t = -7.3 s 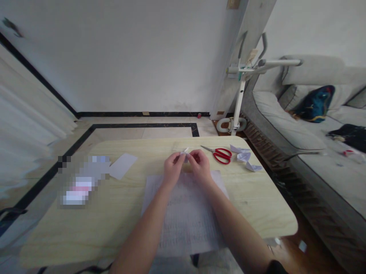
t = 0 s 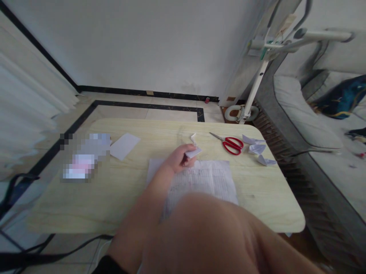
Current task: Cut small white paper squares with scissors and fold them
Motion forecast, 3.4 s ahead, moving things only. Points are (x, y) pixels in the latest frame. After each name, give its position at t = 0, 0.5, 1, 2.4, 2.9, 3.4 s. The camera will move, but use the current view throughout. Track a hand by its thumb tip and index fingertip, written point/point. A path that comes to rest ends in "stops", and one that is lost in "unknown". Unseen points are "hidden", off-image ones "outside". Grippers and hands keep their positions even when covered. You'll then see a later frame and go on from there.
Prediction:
small folded white paper: (193, 153) (193, 153) (193, 151) (193, 150) (193, 152) (175, 137)
left hand: (196, 148)/(188, 155) (195, 148)/(189, 156) (195, 147)/(188, 155) (196, 146)/(190, 155) (197, 147)/(190, 155) (176, 133)/(176, 140)

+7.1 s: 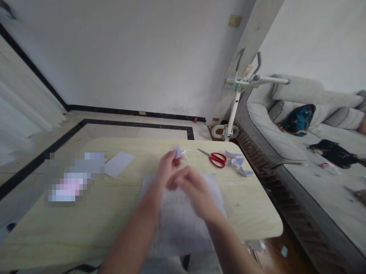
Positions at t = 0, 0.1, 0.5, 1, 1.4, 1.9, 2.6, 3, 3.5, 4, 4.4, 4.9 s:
small folded white paper: hidden (178, 153) (183, 158) (182, 158) (183, 158) (185, 161) (182, 161) (182, 159) (181, 160) (185, 160) (184, 156) (183, 157)
right hand: (180, 178)/(177, 185) (193, 155)/(192, 162) (186, 155)/(186, 159) (186, 156)/(187, 163) (184, 157)/(186, 165) (188, 157)/(189, 161) (187, 158)/(189, 165) (189, 155)/(189, 158) (185, 157)/(184, 156) (189, 155)/(189, 157) (186, 158)/(186, 153) (187, 158)/(184, 153)

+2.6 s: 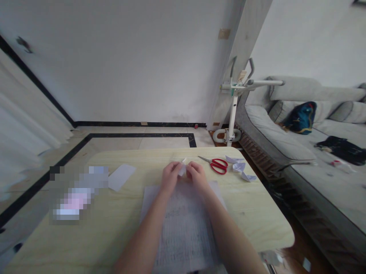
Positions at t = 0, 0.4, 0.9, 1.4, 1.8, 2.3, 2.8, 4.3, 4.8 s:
right hand: (187, 167)/(189, 174) (188, 163)/(189, 166) (184, 166)/(184, 164) (188, 164)/(188, 165) (186, 166)/(185, 161) (186, 167)/(183, 161) (187, 167)/(186, 168) (185, 168)/(186, 166) (185, 169)/(184, 169)

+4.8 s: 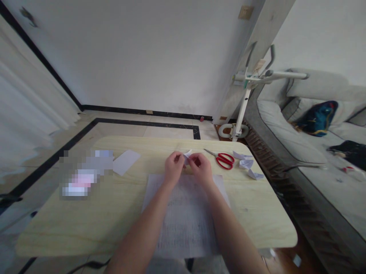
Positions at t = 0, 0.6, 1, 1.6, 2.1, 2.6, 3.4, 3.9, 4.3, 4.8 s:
left hand: (182, 156)/(185, 158) (187, 154)/(190, 157) (188, 155)/(189, 152) (193, 158)/(191, 153) (195, 159)/(193, 156) (192, 156)/(192, 157) (193, 158)/(192, 157) (189, 156)/(191, 159) stops
right hand: (191, 161)/(189, 160) (192, 162)/(189, 161) (195, 158)/(194, 154) (194, 157)/(192, 157) (196, 155)/(193, 155) (194, 156)/(193, 158) (194, 156)/(194, 158) (193, 156)/(194, 159) (193, 157)/(193, 160) (193, 158)/(195, 163)

